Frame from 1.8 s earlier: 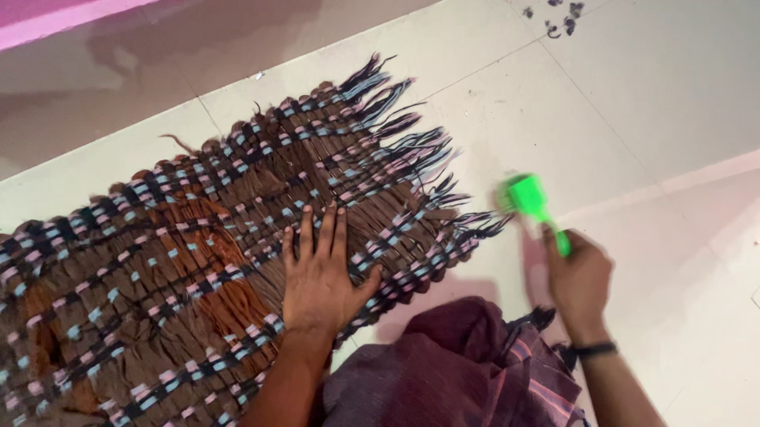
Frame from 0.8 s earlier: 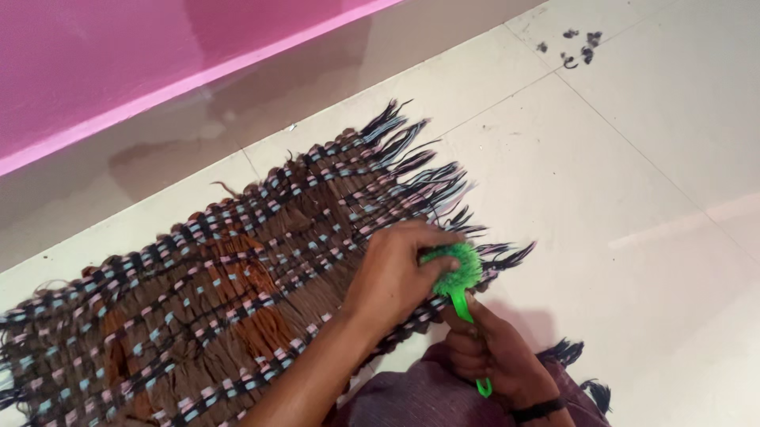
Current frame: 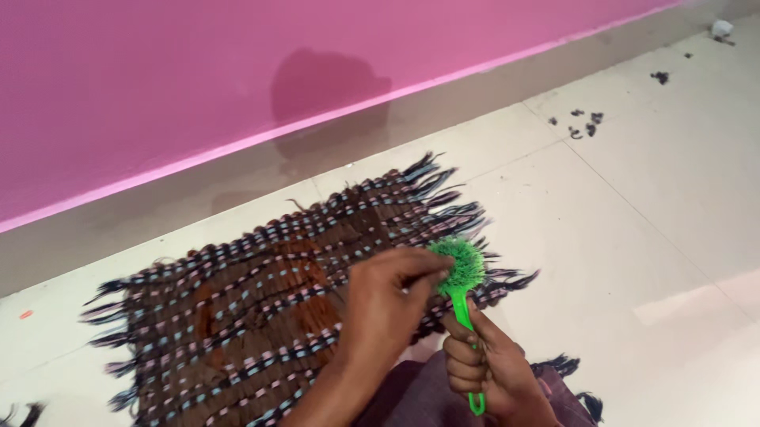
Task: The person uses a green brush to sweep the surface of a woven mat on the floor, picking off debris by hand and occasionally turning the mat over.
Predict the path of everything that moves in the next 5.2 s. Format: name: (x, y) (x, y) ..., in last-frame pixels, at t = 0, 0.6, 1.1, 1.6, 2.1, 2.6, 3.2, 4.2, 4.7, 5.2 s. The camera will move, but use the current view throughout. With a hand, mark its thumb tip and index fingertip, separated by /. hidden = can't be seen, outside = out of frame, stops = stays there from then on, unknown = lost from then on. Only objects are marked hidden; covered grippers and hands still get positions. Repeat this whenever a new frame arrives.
green hand brush: (460, 297) (485, 306) (519, 307) (532, 275) (428, 250) (457, 246) (432, 290) (452, 257) (407, 266) (323, 272)
left hand: (437, 275)/(446, 256) (460, 248)/(463, 237) (534, 261)/(536, 250) (544, 134)/(539, 116) (388, 261)/(365, 218) (345, 329)/(311, 290) (319, 339)/(307, 306) (325, 344)/(298, 309) (322, 342)/(294, 310) (323, 303)/(285, 265)
right hand: (472, 303)/(475, 339) (495, 318)/(493, 350) (529, 306)/(523, 337) (544, 298)/(529, 324) (446, 269)/(449, 278) (474, 254)/(480, 252) (456, 310)/(455, 297) (477, 260)/(481, 253) (434, 269)/(437, 265) (348, 284)/(355, 281)

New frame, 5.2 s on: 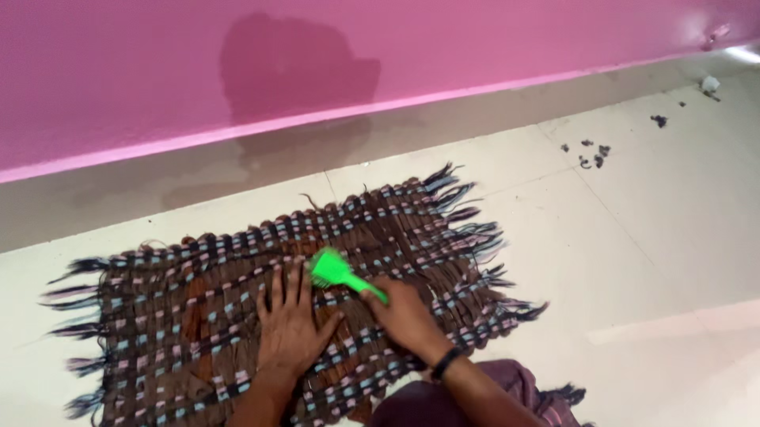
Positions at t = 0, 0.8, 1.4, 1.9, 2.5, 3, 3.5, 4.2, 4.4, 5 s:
green hand brush: (343, 275) (367, 268) (335, 259) (338, 255) (402, 228) (505, 233) (436, 218) (299, 182) (166, 330) (141, 324)
left hand: (342, 309)/(304, 262) (339, 308)/(303, 266) (335, 310)/(301, 272) (335, 308)/(303, 268) (338, 307)/(307, 270) (340, 302)/(305, 267) (243, 398)/(226, 336) outside/(171, 378) (188, 415)/(177, 364) (184, 407)/(173, 363)
right hand: (370, 293)/(374, 290) (403, 280)/(405, 283) (376, 271)/(379, 266) (378, 269)/(384, 263) (430, 262)/(432, 254) (514, 273)/(518, 273) (450, 249)/(447, 260) (326, 208)/(334, 204) (231, 316)/(233, 311) (209, 299)/(211, 298)

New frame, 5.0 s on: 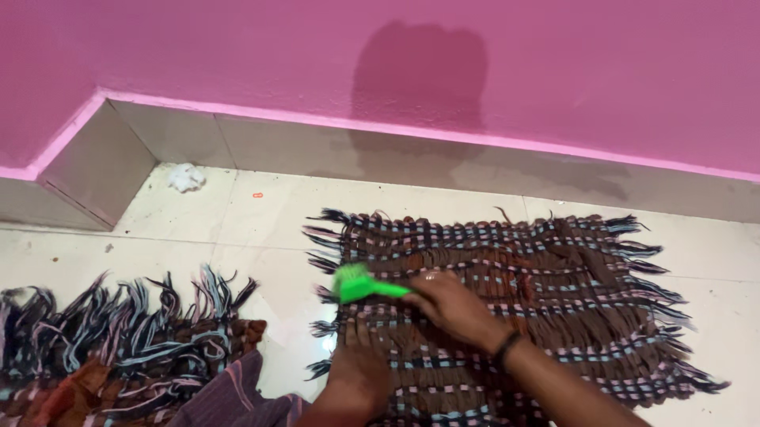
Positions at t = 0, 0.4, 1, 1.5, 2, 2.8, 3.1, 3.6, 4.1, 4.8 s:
green hand brush: (367, 286) (343, 261) (383, 247) (410, 249) (417, 258) (520, 234) (440, 274) (399, 247) (398, 292) (400, 315)
left hand: (384, 371)/(373, 328) (388, 389)/(378, 333) (388, 398)/(376, 336) (379, 397)/(374, 336) (377, 399)/(372, 336) (368, 348)/(355, 309) (346, 327)/(348, 294) (342, 309)/(337, 273) (343, 301)/(339, 264) (349, 333)/(344, 281)
right hand: (430, 287)/(425, 285) (393, 266)/(394, 261) (425, 255)/(425, 263) (448, 259)/(450, 263) (456, 271)/(461, 273) (541, 264)/(543, 269) (438, 317)/(431, 322) (409, 281)/(406, 291) (412, 338)/(415, 317) (427, 372)/(425, 345)

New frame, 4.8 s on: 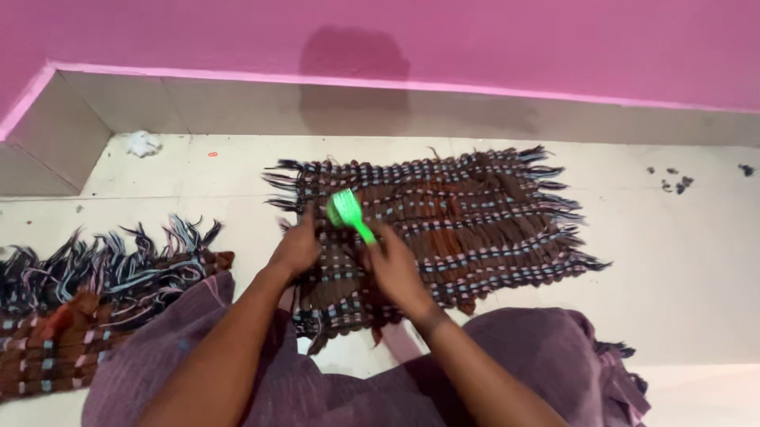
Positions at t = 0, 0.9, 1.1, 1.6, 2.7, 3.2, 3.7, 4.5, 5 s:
green hand brush: (353, 216) (324, 219) (351, 337) (347, 231) (364, 193) (402, 259) (406, 318) (425, 202) (430, 290)
left hand: (314, 242)/(306, 202) (309, 242)/(300, 210) (310, 239)/(297, 210) (320, 262)/(314, 228) (325, 255)/(331, 220) (342, 257)/(346, 218) (369, 255)/(350, 214) (386, 285)/(377, 218) (384, 291)/(376, 213)
right hand: (377, 256)/(375, 239) (336, 245)/(334, 226) (383, 369)/(374, 341) (359, 260)/(360, 238) (372, 214)/(376, 199) (430, 303)/(428, 279) (426, 347)/(420, 325) (436, 225)/(436, 209) (454, 325)/(455, 301)

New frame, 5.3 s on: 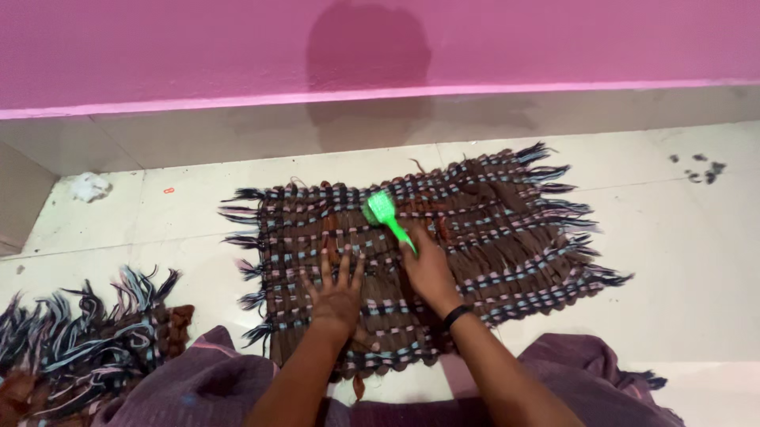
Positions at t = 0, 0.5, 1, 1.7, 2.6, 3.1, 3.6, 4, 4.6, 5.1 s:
green hand brush: (388, 218) (426, 245) (459, 344) (485, 304) (468, 208) (524, 276) (559, 334) (503, 199) (530, 209) (602, 303)
left hand: (372, 347)/(361, 256) (380, 323)/(368, 244) (388, 310)/(384, 245) (422, 322)/(406, 240) (434, 312)/(419, 227) (441, 295)/(433, 219) (433, 273)/(435, 215) (449, 264)/(442, 197) (450, 269)/(457, 201) (462, 255)/(457, 193)
right hand: (402, 242)/(408, 224) (443, 281)/(446, 259) (476, 359)/(481, 331) (510, 347)/(515, 324) (487, 236)/(485, 220) (554, 311)/(547, 283) (591, 363)/(577, 343) (518, 222)/(515, 202) (552, 232)/(549, 214) (637, 335)/(624, 317)

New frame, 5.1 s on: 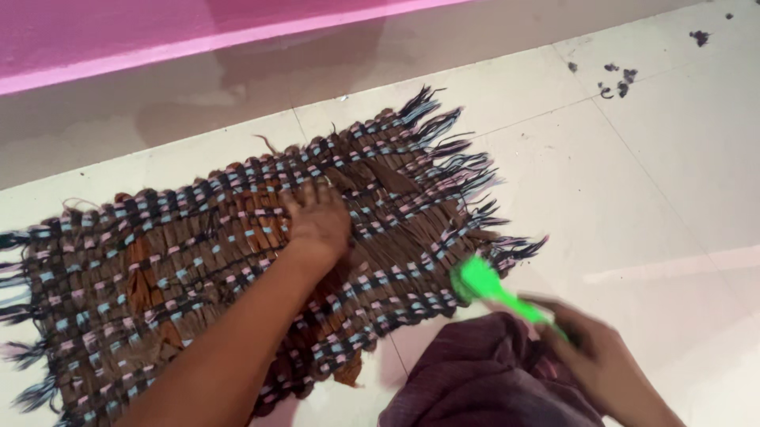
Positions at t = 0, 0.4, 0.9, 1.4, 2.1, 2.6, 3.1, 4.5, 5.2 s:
green hand brush: (499, 293) (383, 161) (484, 207) (504, 306) (495, 269) (441, 124) (562, 293) (596, 198) (451, 157)
left hand: (349, 256)/(332, 181) (380, 264)/(344, 169) (397, 250)/(370, 149) (401, 247)/(367, 155) (412, 248)/(384, 150) (420, 252)/(394, 155) (426, 250)/(411, 167) (430, 257)/(409, 205) (430, 252)/(406, 201)
right hand: (534, 328)/(524, 304) (393, 182)/(393, 158) (524, 249)/(515, 221) (550, 349)/(527, 305) (532, 313)/(521, 283) (452, 144)/(453, 119) (596, 341)/(588, 308) (605, 228)/(605, 225) (485, 184)/(488, 181)

